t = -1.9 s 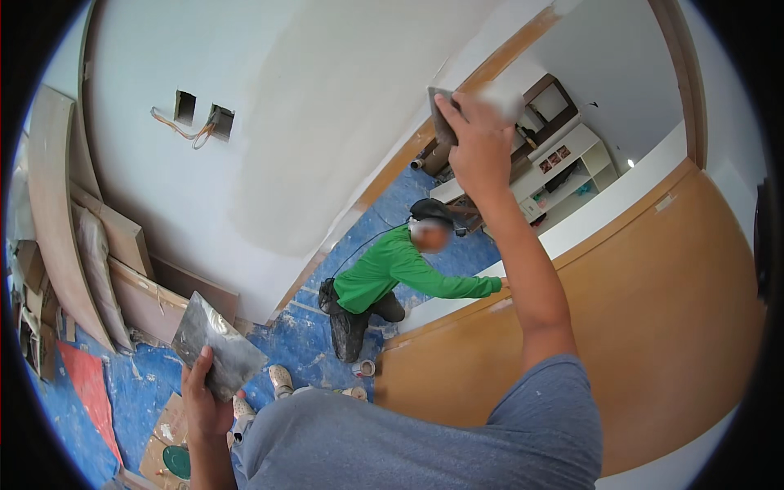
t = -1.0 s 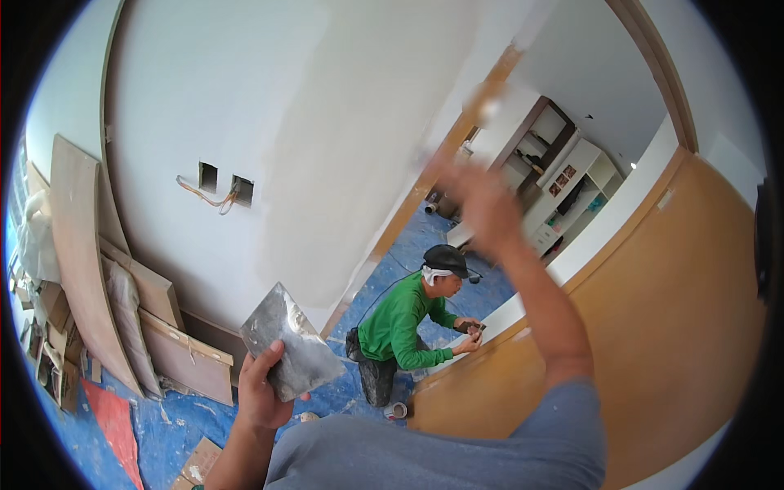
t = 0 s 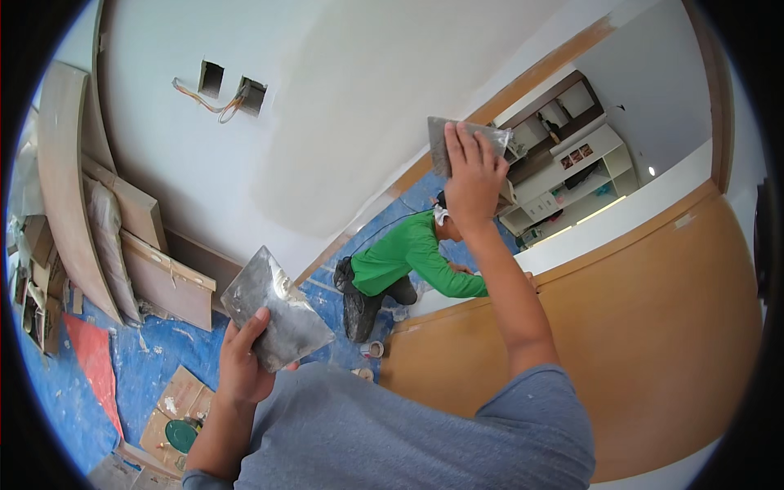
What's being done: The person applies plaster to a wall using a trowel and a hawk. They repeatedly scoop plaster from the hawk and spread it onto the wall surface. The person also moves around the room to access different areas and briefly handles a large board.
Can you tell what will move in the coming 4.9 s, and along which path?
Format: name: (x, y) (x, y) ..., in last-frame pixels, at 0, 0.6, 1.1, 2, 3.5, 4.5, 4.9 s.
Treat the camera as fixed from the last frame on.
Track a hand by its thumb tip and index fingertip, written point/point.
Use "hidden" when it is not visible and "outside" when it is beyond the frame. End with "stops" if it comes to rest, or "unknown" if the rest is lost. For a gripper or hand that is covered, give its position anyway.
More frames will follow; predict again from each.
plaster-smeared metal scraper blade: (276, 309) (271, 332) (275, 344) (383, 336) (415, 339) (285, 415) (226, 434)
grey metal scraper blade: (466, 147) (367, 283) (368, 299) (342, 285) (332, 314) (304, 346) (286, 378)
left hand: (259, 311)/(274, 300) (255, 328)/(270, 322) (264, 342)/(280, 333) (373, 333)/(383, 329) (407, 335)/(409, 332) (269, 429)/(272, 409) (236, 451)/(225, 433)
right hand: (463, 165)/(453, 126) (367, 305)/(370, 270) (374, 300)/(358, 291) (353, 290)/(333, 282) (342, 310)/(326, 316) (308, 345)/(299, 344) (291, 377)/(281, 377)

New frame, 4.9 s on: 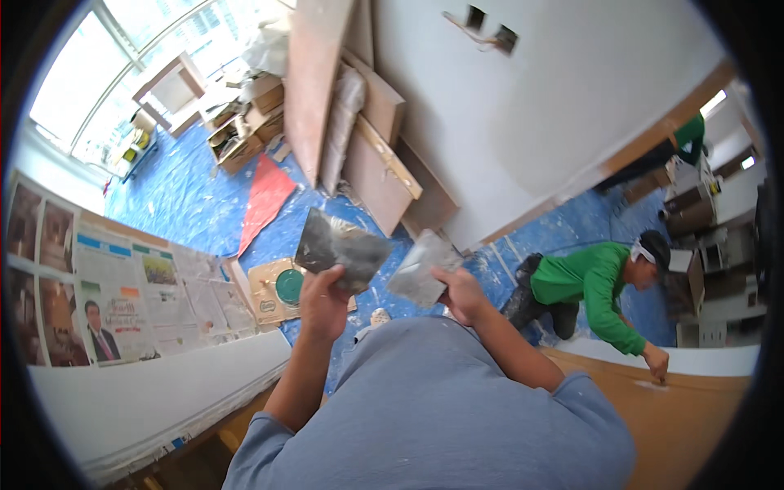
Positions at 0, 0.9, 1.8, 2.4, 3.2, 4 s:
plaster-smeared metal scraper blade: (341, 251) (266, 275) (202, 151) (140, 154) (105, 140) (134, 83)
grey metal scraper blade: (425, 268) (300, 180) (195, 123) (281, 117) (185, 101) (186, 82)
left hand: (335, 268)/(341, 251) (260, 280)/(257, 269) (189, 151)/(196, 145) (127, 150)/(132, 143) (101, 140)/(104, 139) (133, 89)/(134, 88)
right hand: (430, 268)/(422, 267) (316, 178)/(310, 175) (217, 139)/(197, 129) (278, 119)/(286, 121) (188, 106)/(191, 106) (188, 81)/(193, 81)

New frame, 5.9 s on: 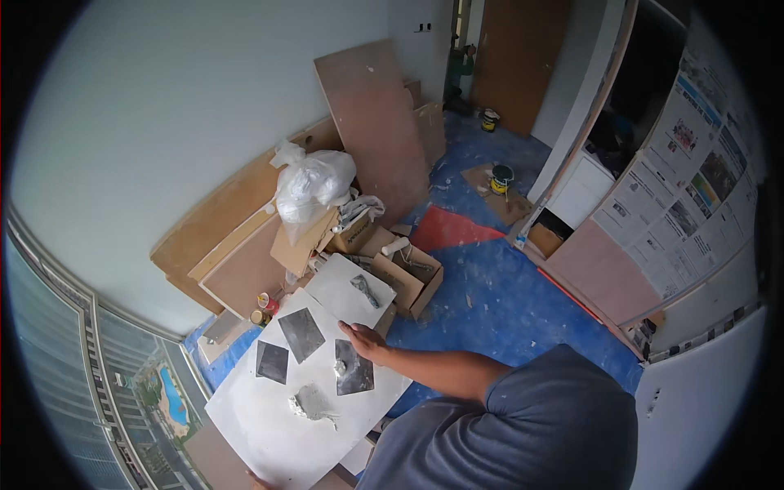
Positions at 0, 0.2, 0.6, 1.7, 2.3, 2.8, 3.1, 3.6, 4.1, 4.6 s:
large white mixing board: (304, 390) (353, 335) (444, 254) (516, 103) (523, 69) (545, 61) (549, 55) (539, 36) (508, 21) (490, 17)
left hand: (250, 452)/(265, 461) (260, 416)/(275, 426) (314, 329)/(327, 344) (456, 105)/(456, 113) (492, 62)/(488, 62) (521, 45)/(524, 49) (532, 33)/(536, 38) (519, 19)/(525, 20) (487, 4)/(492, 3) outside
right hand: (340, 324)/(349, 338) (402, 267)/(404, 284) (489, 214)/(485, 231) (550, 122)/(543, 128) (558, 103)/(547, 106) (577, 99)/(569, 98) (581, 90)/(574, 86) (565, 65)/(563, 62) (536, 42)/(533, 40) (509, 25)/(505, 24)

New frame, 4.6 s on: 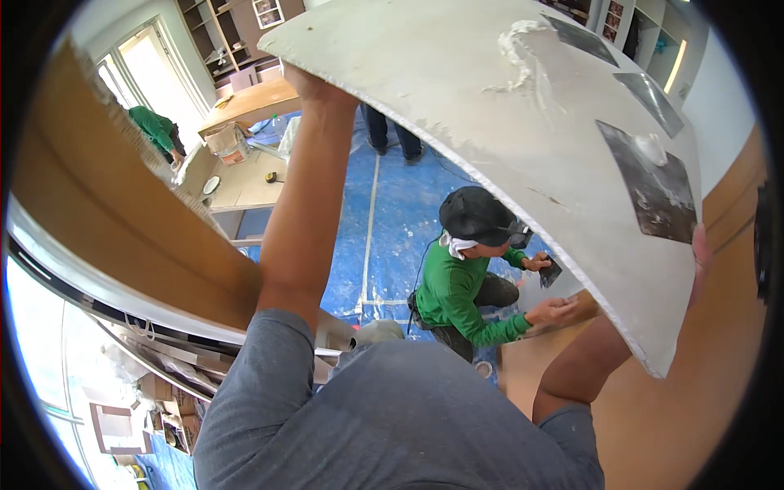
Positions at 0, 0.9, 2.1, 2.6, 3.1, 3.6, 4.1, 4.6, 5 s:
plaster-smeared metal scraper blade: (649, 181) (649, 181) (649, 181) (649, 181) (649, 181) (649, 181) (308, 149) (315, 149) (272, 156)
large white mixing board: (521, 122) (339, 36) (243, 88) (274, 123) (270, 150) (274, 172) stops
left hand: (288, 36)/(321, 9) (260, 69)/(275, 50) (167, 157)/(185, 141) (231, 203)/(246, 215) (252, 205)/(270, 219) (269, 223)/(282, 231) (268, 225)/(274, 235) (293, 166)/(288, 177) (275, 150)/(280, 153)
right hand: (695, 224)/(675, 193) (487, 81)/(509, 67) (323, 47)/(310, 55) (314, 72)/(304, 83) (300, 122)/(307, 133) (302, 141)/(311, 147) (316, 148)/(307, 141) (318, 140)/(320, 141) (290, 144)/(287, 151)

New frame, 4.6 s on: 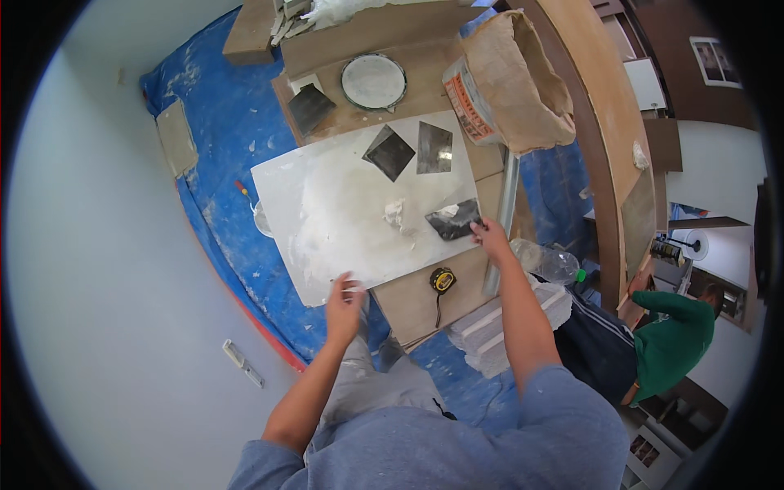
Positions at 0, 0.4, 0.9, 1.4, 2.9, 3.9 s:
plaster-smeared metal scraper blade: (453, 220) (372, 247) (316, 324) (307, 350) outside outside
grey metal scraper blade: (435, 147) (435, 147) (437, 129) (472, 175) (392, 482) outside
left hand: (362, 291)/(350, 274) (375, 267)/(378, 265) (319, 336)/(321, 334) (330, 348)/(335, 341) outside outside
right hand: (470, 226)/(470, 225) (432, 222)/(425, 208) (443, 142)/(436, 107) (485, 176)/(488, 172) outside outside

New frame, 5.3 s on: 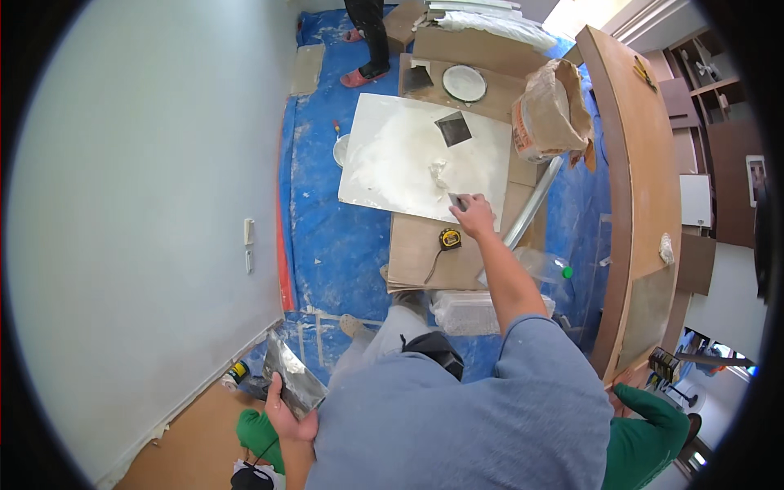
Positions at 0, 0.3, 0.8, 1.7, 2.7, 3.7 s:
plaster-smeared metal scraper blade: (293, 376) (302, 370) (307, 371) (224, 400) (234, 479) (229, 472)
grey metal scraper blade: (457, 202) (448, 190) (446, 189) (214, 399) (206, 466) (204, 455)
left hand: (273, 374)/(279, 362) (283, 369)/(291, 356) (289, 369)/(297, 357) (209, 402)/(211, 383) (234, 487)/(227, 478) (227, 482)/(221, 469)
right hand: (454, 211)/(464, 200) (432, 200)/(440, 185) (433, 198)/(437, 186) (249, 418)/(218, 408) unknown

